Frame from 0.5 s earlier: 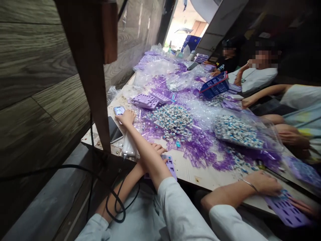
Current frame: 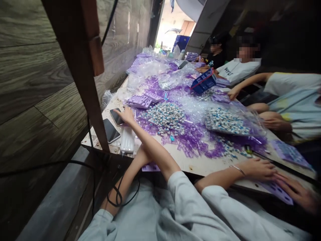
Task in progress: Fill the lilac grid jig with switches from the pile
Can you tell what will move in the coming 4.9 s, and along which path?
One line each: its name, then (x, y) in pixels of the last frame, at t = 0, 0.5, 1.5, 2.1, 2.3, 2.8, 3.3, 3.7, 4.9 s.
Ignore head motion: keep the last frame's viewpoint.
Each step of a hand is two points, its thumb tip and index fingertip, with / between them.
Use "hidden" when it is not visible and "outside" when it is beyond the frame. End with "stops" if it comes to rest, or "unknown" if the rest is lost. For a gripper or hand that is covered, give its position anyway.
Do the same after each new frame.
right hand: (116, 109)/(123, 108) (172, 150)/(167, 146) (167, 152)/(165, 149) (171, 148)/(169, 144) (170, 148)/(169, 144) (170, 149)/(168, 144) (169, 152)/(166, 149) (169, 153)/(166, 149) (174, 149)/(171, 145)

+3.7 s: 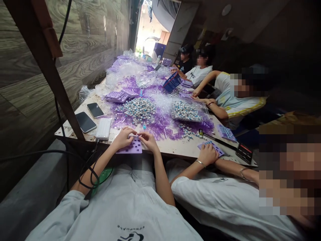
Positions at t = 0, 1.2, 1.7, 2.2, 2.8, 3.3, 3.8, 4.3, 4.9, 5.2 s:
left hand: (132, 137)/(137, 136) (139, 138)/(139, 138) (138, 138)/(138, 134) (137, 137)/(137, 137) (138, 138)/(138, 138) (137, 139)/(137, 138) (138, 137)/(139, 137) (129, 131)/(128, 132) (124, 129)/(128, 128) (126, 131)/(130, 127)
right hand: (138, 137)/(137, 135) (142, 133)/(141, 132) (139, 137)/(138, 135) (138, 138)/(137, 136) (139, 139)/(137, 136) (138, 139)/(137, 137) (139, 132)/(137, 130) (133, 122)/(134, 122) (136, 125)/(138, 124) (131, 130)/(130, 128)

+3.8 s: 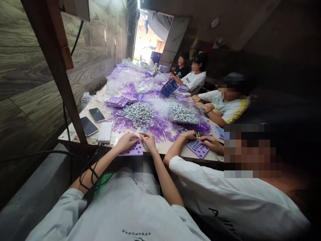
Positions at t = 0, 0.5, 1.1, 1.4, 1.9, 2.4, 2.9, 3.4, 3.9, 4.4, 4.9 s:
left hand: (139, 139)/(140, 139) (131, 134)/(130, 135) (126, 132)/(129, 131) (128, 134)/(131, 130) (131, 134)/(130, 132) (130, 133)/(129, 131) (128, 132)/(127, 129) (128, 132)/(127, 129) (127, 132)/(127, 129) (129, 134)/(129, 130) (130, 135)/(131, 131)
right hand: (140, 134)/(138, 133) (134, 125)/(135, 126) (137, 128)/(139, 127) (132, 133)/(131, 131) (133, 132)/(133, 130) (134, 132)/(135, 131) (132, 133)/(130, 131) (130, 136)/(128, 135) (130, 134)/(127, 133) (134, 136)/(132, 135) (132, 136)/(131, 135)

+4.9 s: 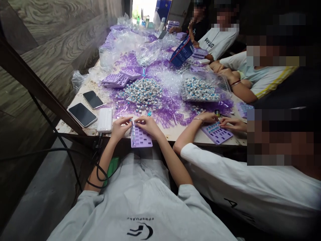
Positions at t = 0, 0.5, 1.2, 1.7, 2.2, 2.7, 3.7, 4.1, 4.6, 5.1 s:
right hand: (135, 124)/(133, 122) (137, 123)/(131, 116) (139, 121)/(131, 113) (137, 122)/(133, 116) (135, 123)/(134, 121) (138, 126)/(138, 125) (137, 125)/(137, 124) (137, 126)/(137, 124) (138, 124)/(138, 123) (142, 119)/(142, 117)

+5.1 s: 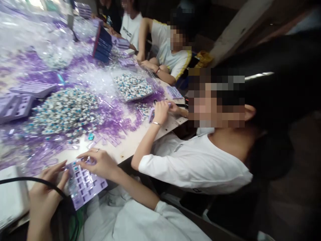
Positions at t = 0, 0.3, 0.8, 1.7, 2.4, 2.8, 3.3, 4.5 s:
left hand: (64, 172)/(65, 162) (66, 173)/(66, 164) (65, 173)/(66, 165) (66, 176)/(66, 166) (65, 177)/(67, 167) (66, 177)/(67, 168) (66, 177)/(68, 168) (67, 178)/(71, 168)
right hand: (75, 164)/(75, 159) (63, 86)/(65, 94) (105, 87)/(102, 86) (103, 128)/(104, 123) (93, 153)/(91, 151) (94, 151)/(92, 146) (90, 171)/(85, 170) (71, 174)/(70, 169)

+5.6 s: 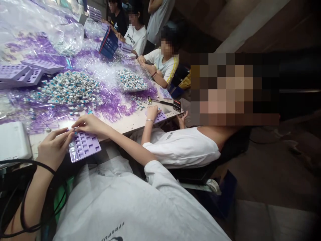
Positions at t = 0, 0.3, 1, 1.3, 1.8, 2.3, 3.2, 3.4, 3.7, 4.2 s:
lilac grid jig: (84, 145) (85, 145) (82, 146) (84, 146) (84, 145) (85, 150) (79, 147) (78, 147) (77, 148) (79, 144)
left hand: (70, 136)/(75, 131) (73, 137)/(76, 134) (68, 137)/(70, 132) (69, 136)/(72, 132) (71, 136)/(67, 131) (72, 140)/(65, 137) (71, 139)/(63, 132) (71, 140)/(61, 132) (69, 138)/(61, 133) (66, 133)/(61, 130)
right hand: (74, 130)/(71, 129) (75, 132)/(71, 132) (74, 133)/(70, 133) (76, 133)/(71, 135) (75, 133)/(71, 133) (71, 137)/(72, 135) (61, 136)/(67, 134) (60, 136)/(65, 134) (59, 135)/(64, 134) (69, 119)/(67, 117)

